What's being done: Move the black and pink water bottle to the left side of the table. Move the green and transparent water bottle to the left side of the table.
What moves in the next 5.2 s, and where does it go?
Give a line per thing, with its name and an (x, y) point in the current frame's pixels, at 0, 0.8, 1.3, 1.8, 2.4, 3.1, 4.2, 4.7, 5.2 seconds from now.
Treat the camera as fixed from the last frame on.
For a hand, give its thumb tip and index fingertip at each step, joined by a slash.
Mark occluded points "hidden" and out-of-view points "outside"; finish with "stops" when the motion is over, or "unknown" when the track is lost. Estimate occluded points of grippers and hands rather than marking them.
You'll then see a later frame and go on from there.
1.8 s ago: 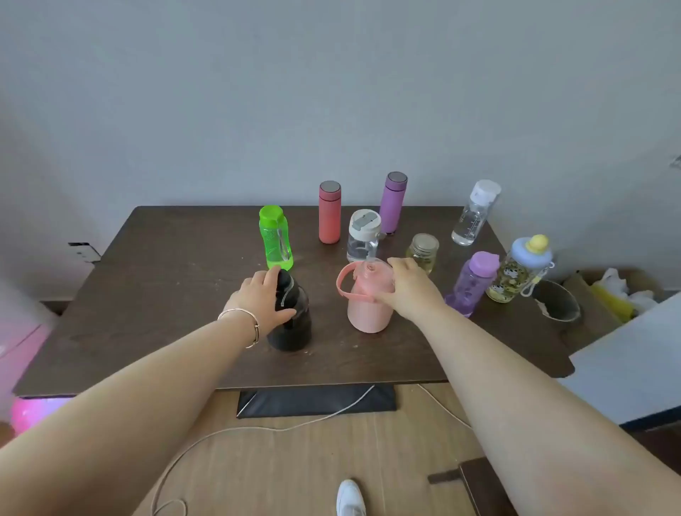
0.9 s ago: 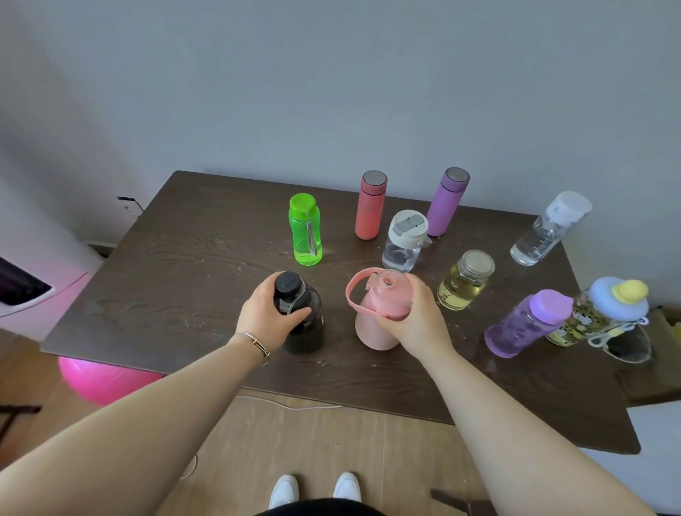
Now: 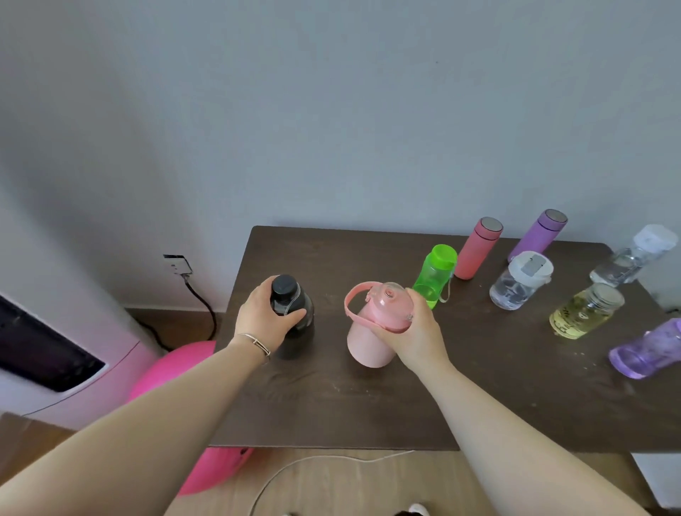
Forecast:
large black water bottle: (291, 315) (281, 224) stops
pink jug bottle with handle: (379, 325) (338, 229) (327, 222) stops
left hand: (303, 310)/(283, 279) (287, 222)/(274, 202) (288, 211)/(274, 194) (287, 211)/(269, 192) (279, 229)/(269, 190) (336, 274)/(329, 230) (459, 282)/(440, 239) (452, 281)/(437, 245) (450, 280)/(432, 246)
right hand: (369, 328)/(404, 288) (324, 224)/(353, 204) (313, 217)/(341, 196) (312, 220)/(340, 196) (326, 232)/(339, 202) (384, 275)/(404, 236) (534, 286)/(547, 257) (516, 278)/(532, 256) (516, 282)/(531, 259)

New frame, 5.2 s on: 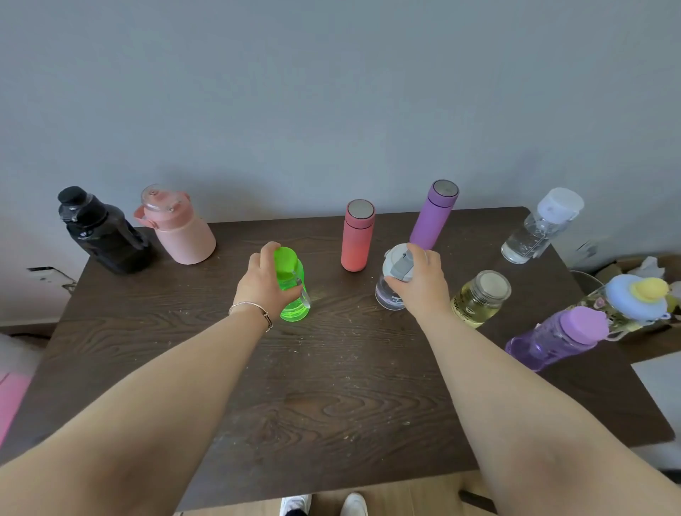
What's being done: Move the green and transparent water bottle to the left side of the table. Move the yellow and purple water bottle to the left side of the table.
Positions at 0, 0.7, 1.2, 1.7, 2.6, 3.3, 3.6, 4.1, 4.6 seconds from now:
green water bottle: (291, 284) (176, 307) (78, 307) (92, 290) (110, 280) (103, 275) stops
short clear bottle with white-grey lid: (395, 278) (293, 279) (184, 301) (164, 287) (158, 278) stops
left hand: (300, 289)/(278, 248) (178, 309)/(139, 271) (59, 314)/(25, 269) (70, 295)/(45, 255) (82, 280)/(58, 241) (78, 291)/(61, 239) (125, 296)/(109, 245) (308, 327)/(296, 272) (441, 323)/(442, 266)
right hand: (389, 279)/(406, 249) (279, 285)/(295, 247) (158, 305)/(185, 264) (138, 289)/(160, 252) (137, 282)/(156, 244) (161, 295)/(175, 252) (213, 301)/(232, 258) (390, 335)/(413, 291) (536, 351)/(576, 311)

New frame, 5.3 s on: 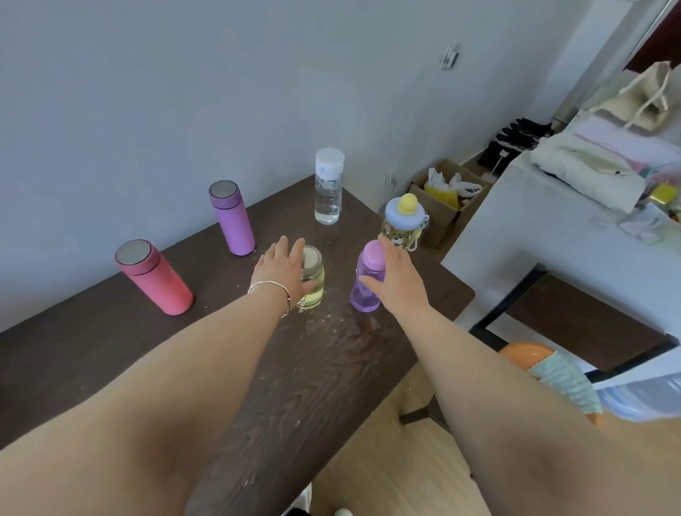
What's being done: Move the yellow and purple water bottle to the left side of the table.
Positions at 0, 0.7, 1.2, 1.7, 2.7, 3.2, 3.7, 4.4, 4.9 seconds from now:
yellowish glass bottle with metal lid: (311, 278) (310, 277) (301, 283) (222, 331) outside outside outside outside outside
translucent purple water bottle: (369, 277) (370, 272) (368, 276) (311, 302) outside outside outside outside outside
left hand: (317, 280)/(299, 238) (320, 281)/(304, 248) (313, 287)/(291, 253) (238, 335)/(198, 298) outside outside outside outside outside
right hand: (362, 278)/(381, 238) (361, 271)/(384, 234) (361, 277)/(382, 236) (304, 311)/(313, 260) outside outside outside outside outside

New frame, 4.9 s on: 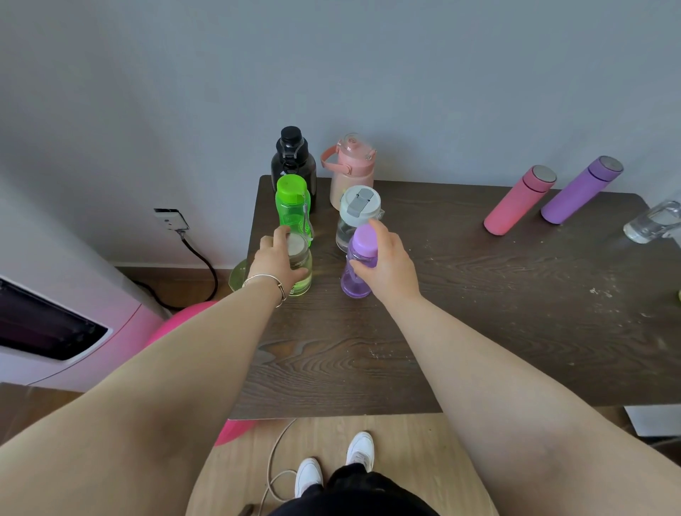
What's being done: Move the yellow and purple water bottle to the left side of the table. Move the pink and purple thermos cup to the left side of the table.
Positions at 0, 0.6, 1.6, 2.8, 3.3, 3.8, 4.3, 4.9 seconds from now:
pink thermos: (519, 201) (519, 201) (519, 201) (519, 201) (521, 201) (524, 201) (529, 202) (542, 244)
purple thermos: (581, 190) (581, 190) (581, 190) (581, 190) (581, 190) (581, 190) (595, 201) (616, 250)
left hand: (307, 273)/(288, 230) (311, 265)/(302, 217) (558, 304)/(564, 252) (554, 204)/(562, 167) (540, 199)/(530, 168) (545, 197)/(534, 168) (549, 199)/(540, 168) (566, 244)/(558, 207)
right hand: (354, 263)/(370, 223) (366, 275)/(383, 218) (633, 322)/(661, 283) (625, 217)/(647, 186) (589, 188)/(602, 165) (592, 178)/(602, 161) (607, 193)/(616, 170) (632, 247)/(642, 214)

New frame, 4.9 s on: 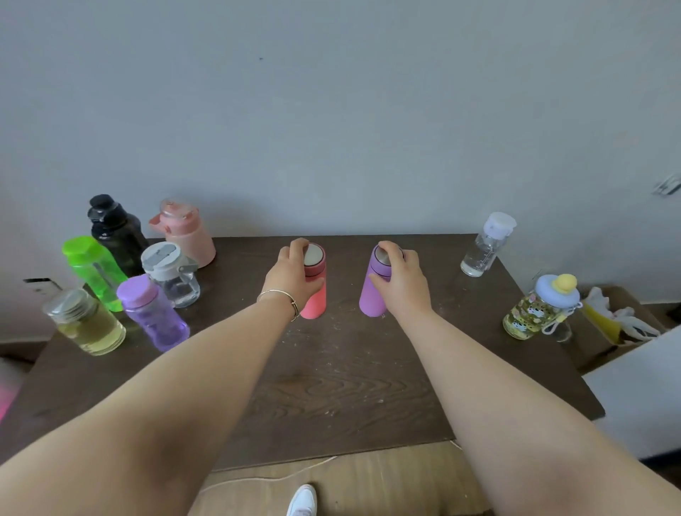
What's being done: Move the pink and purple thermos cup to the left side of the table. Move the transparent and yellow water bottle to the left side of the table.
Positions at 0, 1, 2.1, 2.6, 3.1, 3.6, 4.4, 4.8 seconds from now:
pink thermos: (314, 282) (128, 375) (54, 365) (67, 366) (74, 363) (74, 367) (75, 374) (75, 374)
purple thermos: (376, 282) (222, 358) (121, 361) (128, 362) stops
left hand: (319, 279)/(308, 247) (120, 380)/(93, 335) (29, 369)/(10, 327) (39, 372)/(22, 329) (46, 370)/(28, 327) (65, 360)/(55, 304) (319, 367)/(314, 314) (440, 366)/(437, 314)
right hand: (377, 278)/(380, 248) (210, 357)/(209, 317) (96, 366)/(96, 332) (102, 364)/(108, 328) (100, 368)/(115, 318) (121, 372)/(138, 314) (400, 383)/(420, 346) (525, 397)/(556, 364)

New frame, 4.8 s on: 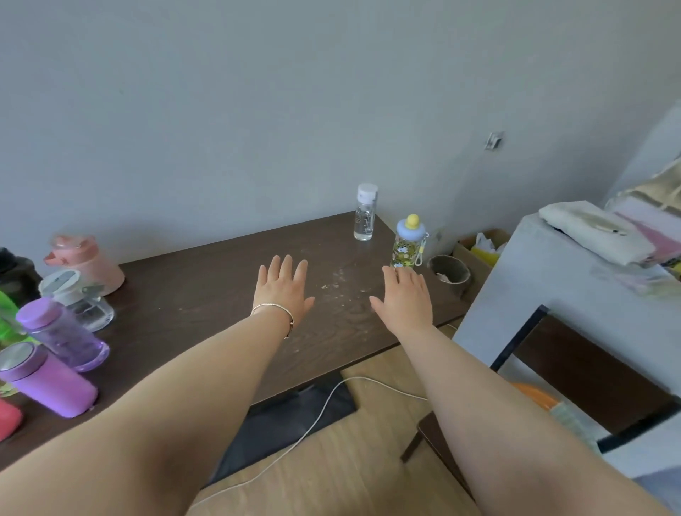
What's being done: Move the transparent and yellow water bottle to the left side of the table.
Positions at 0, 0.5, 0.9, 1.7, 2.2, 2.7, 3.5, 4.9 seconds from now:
tall clear bottle with white cap: (365, 212) (365, 212) (365, 212) (368, 211) (368, 209) (369, 212) (350, 231) (22, 399)
yellow cartoon bottle with blue lid: (409, 243) (409, 243) (409, 243) (406, 257) (405, 256) (405, 255) (394, 254) (146, 366)
left hand: (312, 293)/(301, 257) (348, 246)/(342, 214) (361, 212)/(356, 187) (375, 205)/(363, 183) (375, 199)/(362, 186) (378, 202)/(364, 188) (354, 225)/(342, 202) (2, 406)/outside
right hand: (373, 295)/(389, 267) (399, 255)/(418, 235) (399, 233)/(421, 219) (397, 236)/(418, 218) (396, 235)/(417, 216) (395, 234)/(417, 215) (378, 235)/(404, 215) (61, 392)/(100, 336)

